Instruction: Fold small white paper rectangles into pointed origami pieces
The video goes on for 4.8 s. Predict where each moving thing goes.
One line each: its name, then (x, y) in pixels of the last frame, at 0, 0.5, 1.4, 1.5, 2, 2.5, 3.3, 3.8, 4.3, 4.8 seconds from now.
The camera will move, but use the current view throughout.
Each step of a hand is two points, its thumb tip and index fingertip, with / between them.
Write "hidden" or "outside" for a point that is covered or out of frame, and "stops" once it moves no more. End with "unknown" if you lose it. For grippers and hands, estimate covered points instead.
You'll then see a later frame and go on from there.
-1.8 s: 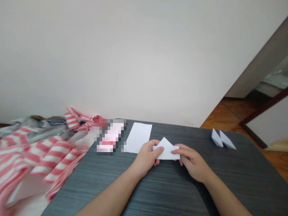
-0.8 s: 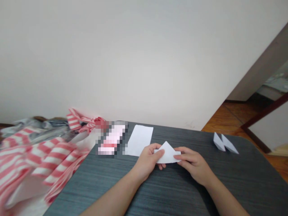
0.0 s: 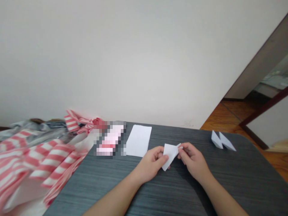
left hand: (170, 158)/(172, 154) (169, 155)/(170, 150) (172, 160)/(172, 158) (171, 158)/(172, 159) (169, 157)/(170, 159) (170, 158)/(170, 160) (170, 159)/(170, 161) (170, 160)/(171, 162) (170, 156)/(169, 163) (170, 156)/(167, 164)
right hand: (179, 149)/(178, 150) (179, 149)/(178, 151) (177, 152)/(175, 146) (177, 152)/(175, 147) (174, 153)/(174, 161) (176, 150)/(174, 162) (172, 159)/(173, 161) (171, 157)/(174, 164) (174, 153)/(176, 163) (174, 154)/(176, 166)

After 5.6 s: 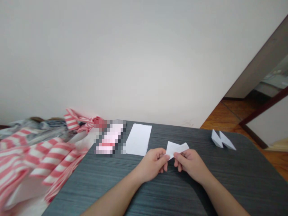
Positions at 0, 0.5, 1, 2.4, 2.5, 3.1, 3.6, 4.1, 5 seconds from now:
folded white paper: (175, 149) (176, 149) (175, 149) (170, 153) (169, 152) (168, 153) (169, 155) (170, 156) (167, 153)
left hand: (170, 156)/(168, 164) (170, 159)/(168, 166) (170, 159)/(170, 166) (170, 159)/(170, 165) (170, 159)/(171, 165) (170, 157)/(170, 160) (168, 156)/(168, 154) (168, 157)/(169, 156) (168, 155)/(169, 159)
right hand: (173, 153)/(175, 167) (173, 152)/(175, 166) (173, 153)/(175, 167) (177, 151)/(178, 160) (176, 151)/(177, 161) (176, 151)/(177, 160) (178, 149)/(177, 157) (178, 151)/(180, 160) (176, 153)/(177, 152)

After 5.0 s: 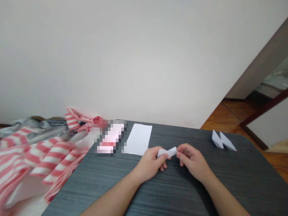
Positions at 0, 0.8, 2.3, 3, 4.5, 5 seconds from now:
folded white paper: (167, 153) (166, 152) (167, 155) (167, 154) (168, 159) (167, 161)
right hand: (176, 153)/(177, 153) (178, 156)/(172, 151) (175, 155)/(174, 158) (175, 154)/(175, 158) (175, 157)/(176, 162) (173, 158)/(173, 161)

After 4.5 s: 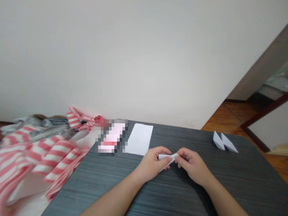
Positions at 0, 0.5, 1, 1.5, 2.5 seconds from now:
folded white paper: (169, 160) (168, 162) (165, 166) (164, 165) (169, 161)
left hand: (172, 158)/(172, 156) (172, 157)/(172, 162) (171, 157)/(172, 162) (172, 156)/(172, 161) (172, 159)/(172, 166)
right hand: (176, 158)/(177, 163) (174, 159)/(175, 161) (175, 159)/(171, 160) (176, 159)/(173, 165) (175, 159)/(176, 168)

